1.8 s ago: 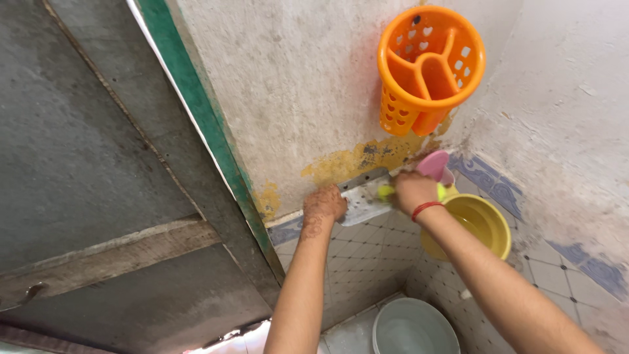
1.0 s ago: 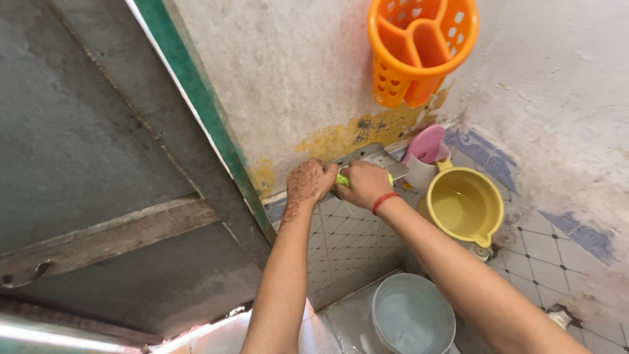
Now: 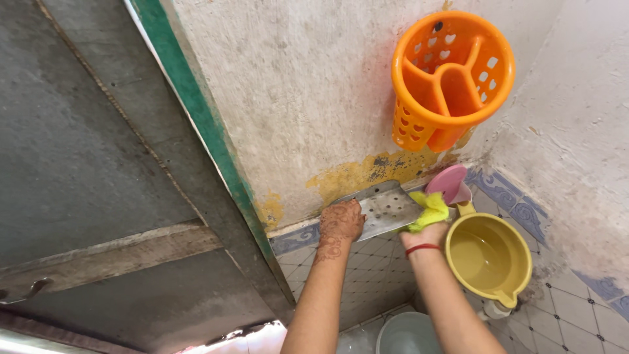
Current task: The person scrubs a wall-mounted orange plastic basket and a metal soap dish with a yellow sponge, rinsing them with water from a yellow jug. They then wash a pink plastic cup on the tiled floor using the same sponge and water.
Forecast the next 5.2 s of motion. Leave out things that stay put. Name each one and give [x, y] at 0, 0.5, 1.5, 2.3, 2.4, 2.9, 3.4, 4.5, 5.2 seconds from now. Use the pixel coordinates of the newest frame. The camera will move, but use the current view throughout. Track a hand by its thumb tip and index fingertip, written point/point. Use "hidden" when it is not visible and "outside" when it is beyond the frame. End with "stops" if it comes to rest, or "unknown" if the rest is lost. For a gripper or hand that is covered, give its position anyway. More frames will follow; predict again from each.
yellow mesh sponge: [429, 209] [403, 236] [363, 252] [401, 286] [431, 279] [449, 236] [450, 237] [517, 274] outside
left hand: [366, 216]/[354, 211] [367, 218]/[353, 216] [369, 215]/[354, 215] [368, 215]/[353, 211] [368, 214]/[354, 211] [365, 212]/[352, 208] [366, 211]/[353, 208] [386, 207]/[378, 202] [441, 186]/[443, 163]
right hand: [438, 200]/[425, 195] [432, 220]/[404, 213] [377, 221]/[361, 216] [406, 231]/[389, 229] [444, 218]/[425, 216] [405, 210]/[403, 203] [404, 209]/[407, 209] [454, 261]/[453, 233] [472, 231]/[468, 221]

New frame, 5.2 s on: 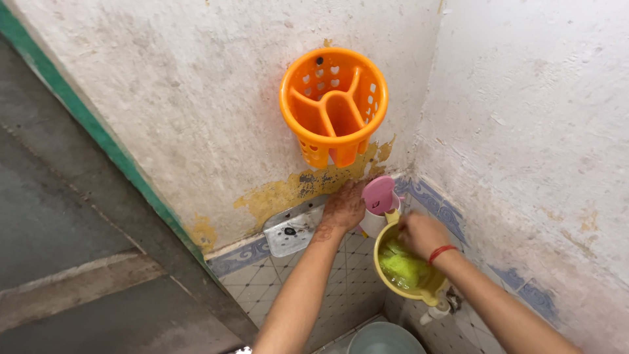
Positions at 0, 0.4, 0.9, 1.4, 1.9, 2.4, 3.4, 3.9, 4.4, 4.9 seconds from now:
yellow plastic jug: [410, 264] [411, 262] [425, 255] [491, 253] [499, 277] [482, 304] [472, 293] [469, 290] [458, 306] outside
pink and white penguin cup: [379, 206] [381, 209] [384, 211] [384, 206] [417, 188] [397, 230] [398, 235] [402, 231] [374, 255] [256, 346]
left hand: [365, 198]/[366, 177] [372, 198]/[377, 181] [376, 200]/[378, 186] [374, 194]/[375, 179] [408, 159]/[418, 144] [390, 204]/[397, 194] [393, 210]/[387, 204] [388, 220]/[386, 211] [360, 246]/[359, 240] [270, 293]/[262, 282]
right hand: [404, 236]/[401, 228] [418, 240]/[415, 230] [428, 230]/[423, 227] [478, 224]/[471, 225] [489, 246]/[479, 243] [467, 274]/[462, 271] [457, 269]/[446, 264] [454, 267]/[443, 262] [452, 272]/[446, 270] [399, 308]/[391, 302]

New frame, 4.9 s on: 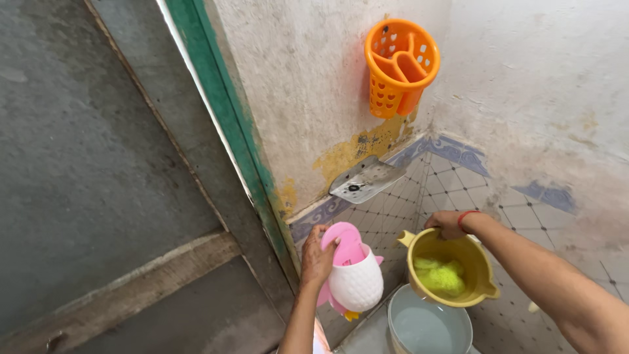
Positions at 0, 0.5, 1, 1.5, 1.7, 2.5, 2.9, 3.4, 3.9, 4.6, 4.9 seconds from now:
yellow mesh sponge: [439, 275] [439, 275] [439, 275] [439, 275] [439, 275] [439, 275] [439, 275] [439, 275] [439, 275] [356, 321] [364, 319]
yellow plastic jug: [449, 267] [433, 281] [425, 288] [393, 299] [373, 294] [367, 317] [356, 333] stops
pink and white penguin cup: [352, 272] [334, 287] [360, 282] [341, 296] [338, 295] [331, 328] [331, 345] [331, 345] [331, 345] [328, 339] [322, 342]
left hand: [338, 240]/[328, 233] [324, 251]/[315, 245] [340, 259]/[331, 255] [324, 279]/[320, 277] [323, 286]/[321, 284] [326, 336]/[319, 335] outside outside/[329, 342] outside/[347, 328] [316, 331]/[313, 327] [305, 334]/[301, 330]
right hand: [441, 241]/[432, 239] [428, 251]/[420, 247] [421, 259]/[414, 258] [402, 277]/[397, 274] [389, 280]/[387, 275] [383, 324]/[384, 318] outside/[388, 352] outside/[380, 351] [365, 336]/[363, 334] [353, 328]/[352, 321] [362, 329]/[360, 325]

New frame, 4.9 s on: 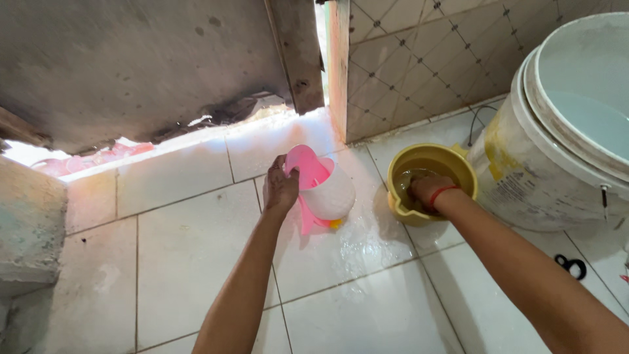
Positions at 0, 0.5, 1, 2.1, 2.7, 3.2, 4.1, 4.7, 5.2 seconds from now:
yellow mesh sponge: [415, 197] [411, 209] [408, 202] [286, 214] [285, 211] [298, 217] [300, 220] [311, 211] [351, 226]
pink and white penguin cup: [322, 188] [325, 213] [321, 234] [296, 240] [288, 238] [303, 244] [306, 247] [308, 239] [311, 226]
left hand: [296, 169]/[291, 161] [300, 189]/[285, 178] [326, 215]/[305, 205] [306, 211]/[314, 222] [296, 216]/[296, 210] [302, 218]/[302, 215] [288, 218]/[304, 241] [297, 215]/[312, 238] [287, 200]/[280, 201]
right hand: [417, 203]/[413, 195] [419, 217]/[408, 200] [413, 216]/[410, 189] [315, 235]/[311, 214] [312, 235]/[310, 217] [318, 237]/[314, 219] [311, 236]/[307, 219] [316, 214]/[323, 204] [351, 225]/[361, 212]

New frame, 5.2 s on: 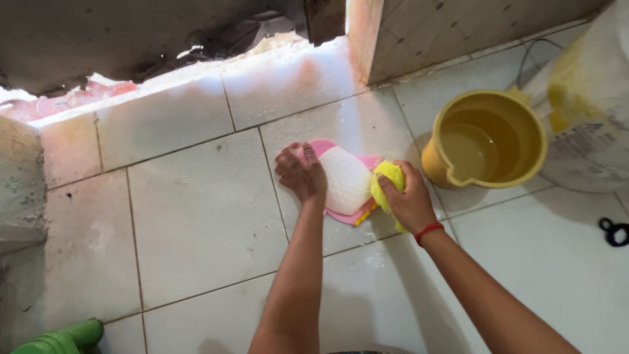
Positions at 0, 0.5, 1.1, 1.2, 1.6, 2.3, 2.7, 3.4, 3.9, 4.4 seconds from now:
yellow mesh sponge: [387, 184] [384, 198] [359, 181] [366, 166] [376, 214] [397, 181] stops
pink and white penguin cup: [343, 181] [338, 183] [342, 160] [339, 159] [337, 160] [340, 169] [341, 157] [341, 171] [338, 168] [344, 166]
silver foil sachet: hidden hidden hidden hidden hidden hidden hidden [363, 147] [450, 135] [578, 153]
left hand: [307, 149]/[297, 150] [320, 131]/[314, 140] [338, 133]/[333, 141] [339, 137]/[334, 141] [330, 132]/[326, 139] [330, 153]/[331, 144] [332, 159]/[337, 141] [323, 158]/[330, 137] [321, 160]/[327, 135] [328, 154]/[334, 130]
right hand: [381, 182]/[392, 168] [380, 189]/[382, 171] [362, 202]/[354, 175] [370, 187]/[352, 165] [370, 215]/[371, 181] [327, 143]/[318, 142] [328, 130]/[318, 136] [362, 138]/[363, 129] [441, 128]/[436, 113] [557, 160]/[557, 148]

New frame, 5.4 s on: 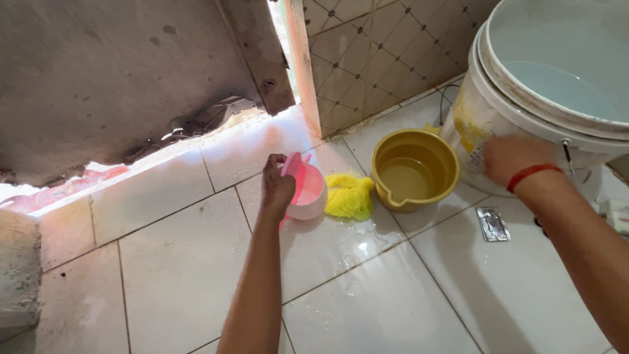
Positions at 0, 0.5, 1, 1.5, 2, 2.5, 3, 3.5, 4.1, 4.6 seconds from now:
yellow mesh sponge: [349, 197] [337, 202] [337, 215] [408, 169] [402, 179] [320, 190] hidden hidden hidden hidden
pink and white penguin cup: [306, 189] [308, 191] [309, 190] [307, 192] [318, 190] [320, 203] [313, 196] [312, 204] [321, 191] [331, 183]
left hand: [287, 180]/[288, 162] [293, 180]/[292, 172] [295, 173]/[294, 163] [296, 179]/[298, 169] [312, 171]/[314, 156] [313, 161]/[322, 164] [352, 182]/[342, 166] [341, 194]/[355, 184] [341, 186]/[343, 181] [345, 175]/[343, 174]
right hand: [494, 167]/[496, 162] [336, 201]/[332, 166] [343, 214]/[336, 203] [407, 169]/[407, 149] [409, 193]/[402, 174] [325, 192]/[325, 179] [326, 212]/[320, 203] [349, 221]/[346, 223] [334, 210]/[330, 208] [329, 209]/[324, 204]

